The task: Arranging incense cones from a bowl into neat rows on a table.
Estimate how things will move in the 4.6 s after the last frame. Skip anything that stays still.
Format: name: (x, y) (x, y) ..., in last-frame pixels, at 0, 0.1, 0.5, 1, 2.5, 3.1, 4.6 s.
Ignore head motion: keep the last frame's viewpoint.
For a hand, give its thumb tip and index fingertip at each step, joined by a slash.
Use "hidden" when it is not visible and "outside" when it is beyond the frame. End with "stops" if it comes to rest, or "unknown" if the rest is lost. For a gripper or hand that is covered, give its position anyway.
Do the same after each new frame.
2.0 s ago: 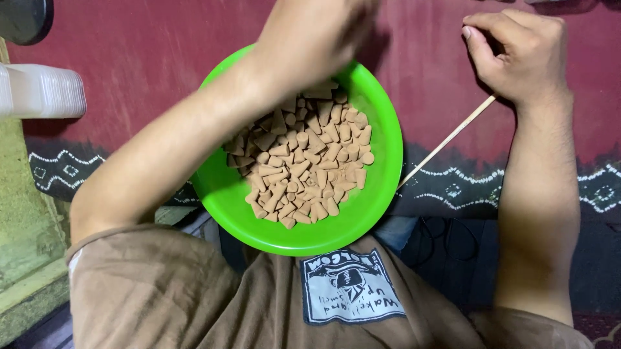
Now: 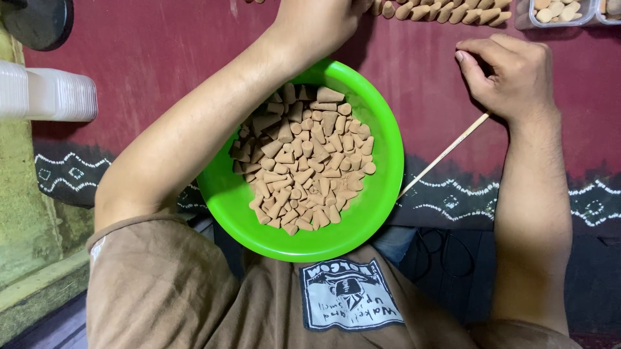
right hand: (463, 47)/(461, 47) (463, 47)/(461, 48) (460, 48)/(459, 47) (461, 48)/(460, 47) (463, 49)/(462, 47) (470, 41)/(469, 44) (318, 155)/(288, 132)

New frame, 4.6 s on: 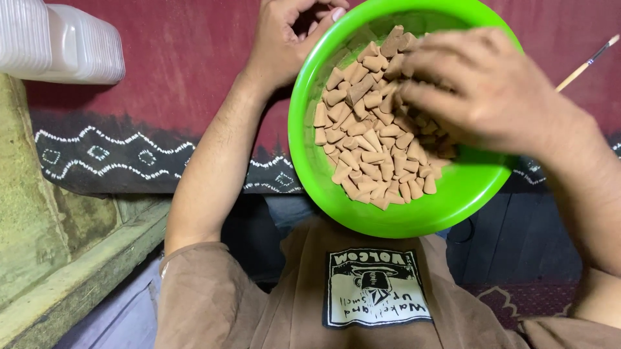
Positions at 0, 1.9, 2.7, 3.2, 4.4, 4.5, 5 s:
left hand: (342, 10)/(346, 9) outside outside outside outside stops
right hand: (425, 117)/(400, 90) outside outside outside unknown

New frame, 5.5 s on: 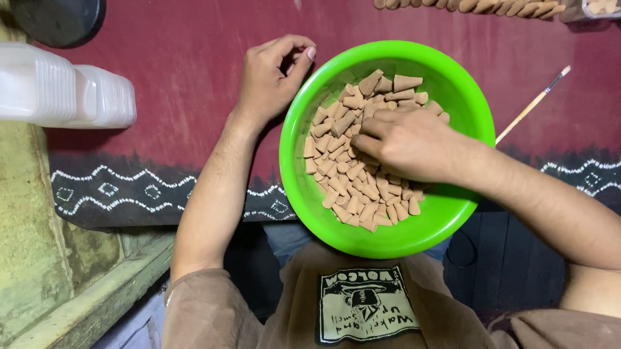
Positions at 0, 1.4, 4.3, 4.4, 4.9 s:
right hand: (376, 150)/(371, 140) outside/(382, 1) (401, 17)/(394, 25) (381, 57)/(378, 37) (381, 163)/(390, 111)

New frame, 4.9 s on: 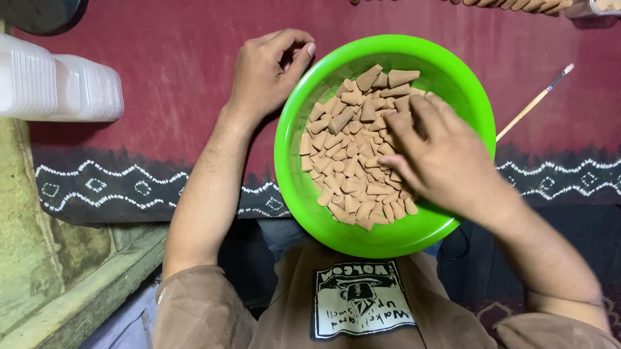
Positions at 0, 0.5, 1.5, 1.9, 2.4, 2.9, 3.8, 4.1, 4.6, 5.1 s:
left hand: (311, 47)/(312, 49) (311, 46)/(312, 47) (306, 46)/(309, 46) (306, 46)/(309, 48) (307, 34)/(311, 36) (417, 211)/(452, 181) (379, 215)/(389, 194) (363, 234)/(375, 227) (337, 186)/(353, 178) (352, 202)/(342, 201)
right hand: (378, 163)/(390, 109) (377, 109)/(371, 102) outside outside (423, 128)/(422, 109) (482, 147)/(465, 146) (436, 182)/(440, 178) (412, 218)/(408, 216) (404, 222)/(377, 209) (392, 225)/(390, 216)

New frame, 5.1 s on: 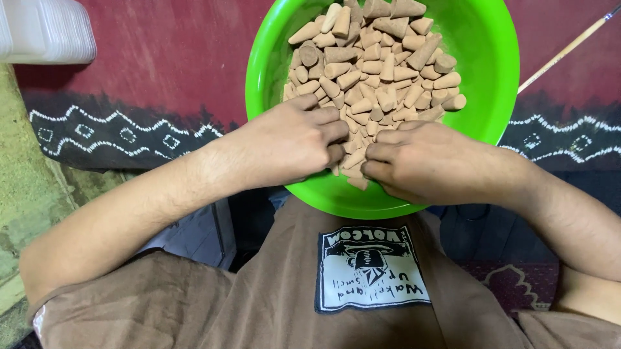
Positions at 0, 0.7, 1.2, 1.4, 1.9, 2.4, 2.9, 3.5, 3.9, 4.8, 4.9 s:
left hand: (336, 155)/(326, 153) (315, 142)/(303, 134) (314, 158)/(318, 152) (315, 156)/(314, 154) (310, 151)/(312, 164) (303, 139)/(307, 152) (279, 109)/(302, 117) outside outside outside outside
right hand: (382, 182)/(380, 172) (336, 167)/(337, 164) (411, 137)/(388, 131) (398, 159)/(390, 153) (340, 163)/(347, 157) (331, 164)/(348, 158) (328, 178)/(345, 165) outside outside outside outside

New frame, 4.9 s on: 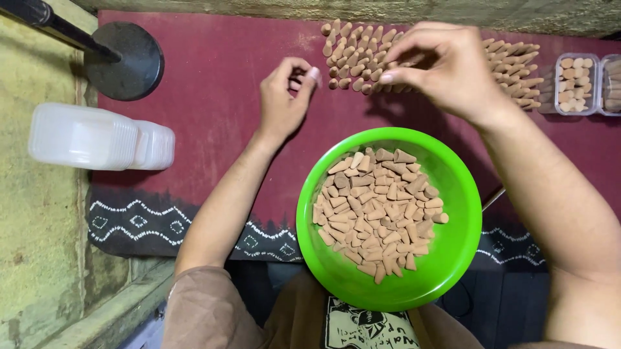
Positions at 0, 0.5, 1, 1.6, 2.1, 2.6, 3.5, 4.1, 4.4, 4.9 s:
tan incense cone: (403, 52) (351, 40) (313, 31) (323, 32) (323, 32) hidden hidden hidden hidden hidden
left hand: (313, 72)/(313, 74) (284, 59)/(279, 51) (285, 58)/(282, 50) (340, 91)/(344, 80) (421, 252)/(444, 214) (370, 214)/(366, 206) (395, 252)/(396, 244) (381, 235)/(369, 237) (377, 231)/(381, 238) (384, 232)/(395, 207)
right hand: (378, 78)/(384, 63) (328, 30)/(311, 29) (322, 20)/(318, 25) (459, 172)/(461, 159) (473, 214)/(470, 202) (469, 216)/(466, 208) (467, 213)/(462, 207) (407, 270)/(416, 265) (425, 269)/(422, 258) (448, 241)/(454, 217)

